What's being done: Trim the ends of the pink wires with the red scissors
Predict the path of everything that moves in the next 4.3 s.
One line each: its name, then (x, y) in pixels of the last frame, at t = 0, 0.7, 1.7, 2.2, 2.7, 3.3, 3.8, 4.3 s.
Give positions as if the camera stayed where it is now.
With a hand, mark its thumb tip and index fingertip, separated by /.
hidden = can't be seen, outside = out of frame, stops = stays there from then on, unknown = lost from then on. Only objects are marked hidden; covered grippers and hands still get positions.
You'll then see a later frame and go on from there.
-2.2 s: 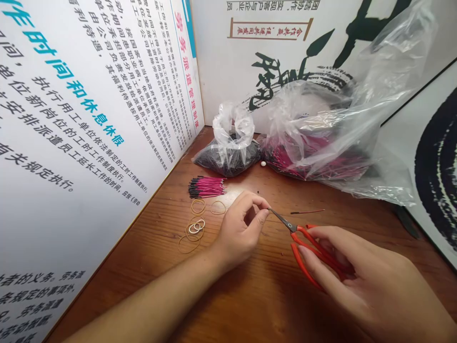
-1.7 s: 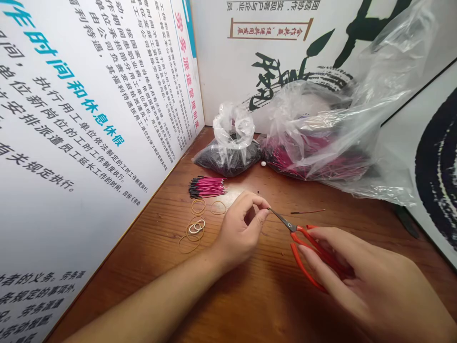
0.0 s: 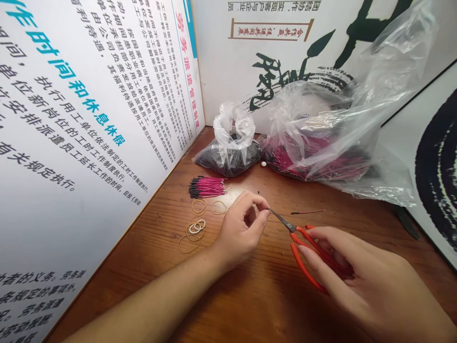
red-handled scissors: (306, 245) (306, 245) (307, 244) (301, 232) (309, 246) (308, 248) (307, 249) hidden
pink wire with black tip: (267, 210) (268, 209) (268, 210) (272, 223) (263, 214) (264, 216) (264, 216) (272, 227)
left hand: (268, 211)/(267, 213) (268, 210)/(269, 214) (268, 211)/(267, 213) (283, 223)/(275, 223) (273, 218)/(266, 220) (271, 216)/(266, 219) (271, 217)/(265, 219) (280, 214)/(267, 215)
right hand: (304, 253)/(300, 244) (306, 253)/(301, 243) (304, 253)/(304, 245) (297, 233)/(294, 230) (306, 255)/(308, 247) (303, 257)/(304, 249) (303, 258)/(304, 251) unknown

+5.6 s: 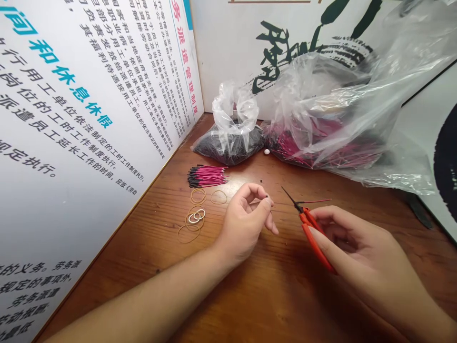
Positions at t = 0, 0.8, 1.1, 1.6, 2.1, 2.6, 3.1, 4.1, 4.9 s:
red-handled scissors: (309, 226) (312, 234) (318, 235) stops
pink wire with black tip: (261, 201) (269, 200) (271, 201) (269, 202) stops
left hand: (276, 199)/(263, 201) (277, 201)/(269, 202) (280, 204)/(273, 205) unknown
right hand: (299, 226)/(298, 223) (308, 241)/(315, 240) (312, 243)/(314, 237) (316, 245)/(313, 233) (317, 246)/(315, 233) (316, 247)/(314, 233) (314, 247)/(312, 234) (318, 243)/(317, 234) (319, 245)/(315, 233)

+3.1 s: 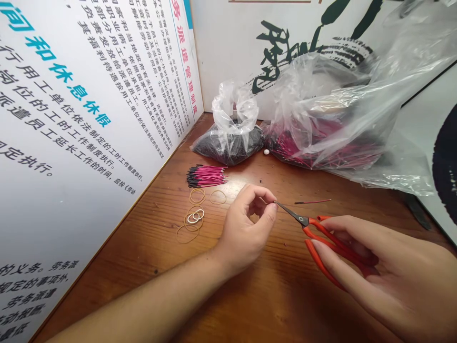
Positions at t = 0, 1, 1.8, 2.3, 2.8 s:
red-handled scissors: (319, 237) (317, 235) (318, 236) (326, 226) (297, 228)
pink wire with black tip: (266, 202) (263, 202) (265, 202) (267, 202) (282, 219)
left hand: (278, 204)/(275, 205) (276, 202)/(271, 204) (277, 206)/(275, 206) (279, 205)/(274, 203) (291, 209)/(275, 208)
right hand: (314, 248)/(311, 235) (317, 244)/(316, 235) (319, 246)/(314, 234) (318, 233)/(317, 222) (281, 235)/(286, 232)

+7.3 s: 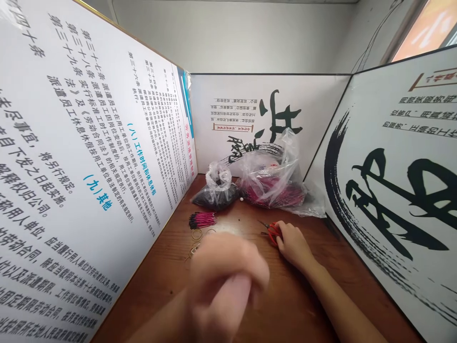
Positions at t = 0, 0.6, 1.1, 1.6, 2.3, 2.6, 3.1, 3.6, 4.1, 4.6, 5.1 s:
red-handled scissors: (273, 232) (266, 234) (261, 237) (263, 237) (264, 239) (264, 237) (263, 235) (281, 210) (272, 213) (270, 215) (278, 217)
pink wire with black tip: hidden (258, 233) (256, 237) (254, 241) (251, 242) (252, 243) (253, 242) (249, 206) (244, 202) (245, 203) (248, 202)
left hand: (236, 286)/(248, 306) (256, 234)/(257, 237) (259, 241)/(258, 241) (255, 232)/(252, 225) (252, 228)/(249, 229) (252, 229)/(248, 229) (254, 229)/(248, 230) (253, 205)/(250, 208) (247, 203)/(243, 205) (248, 204)/(245, 206) (249, 203)/(247, 205)
right hand: (270, 232)/(273, 228) (260, 234)/(259, 230) (257, 236)/(257, 234) (258, 238)/(257, 235) (259, 237)/(259, 235) (259, 237)/(260, 235) (261, 235)/(261, 230) (276, 212)/(277, 205) (268, 216)/(270, 214) (267, 219)/(269, 213) (276, 224)/(277, 212)

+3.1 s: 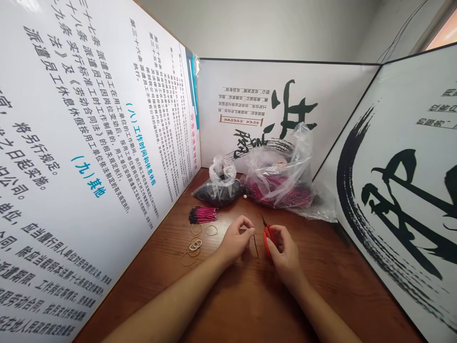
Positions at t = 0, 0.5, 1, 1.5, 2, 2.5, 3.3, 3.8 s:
red-handled scissors: (267, 236) (292, 211) (281, 213) (279, 216) (286, 218) stops
pink wire with black tip: (256, 243) (254, 204) (249, 199) (251, 200) (254, 200) stops
left hand: (258, 229)/(252, 230) (259, 204)/(255, 206) (252, 201)/(248, 203) (254, 202)/(250, 203) (255, 201)/(253, 203) stops
right hand: (265, 236)/(265, 231) (286, 213)/(287, 205) (276, 217)/(278, 214) (275, 220)/(277, 213) (284, 226)/(285, 213) (278, 224)/(282, 215) stops

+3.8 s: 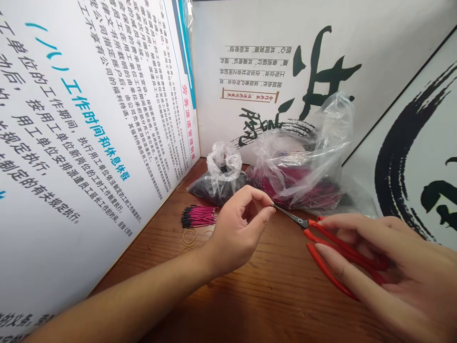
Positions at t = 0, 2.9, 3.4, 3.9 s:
right hand: (316, 249)/(318, 230) (320, 253)/(321, 238) (317, 256)/(321, 238) (320, 256)/(315, 245)

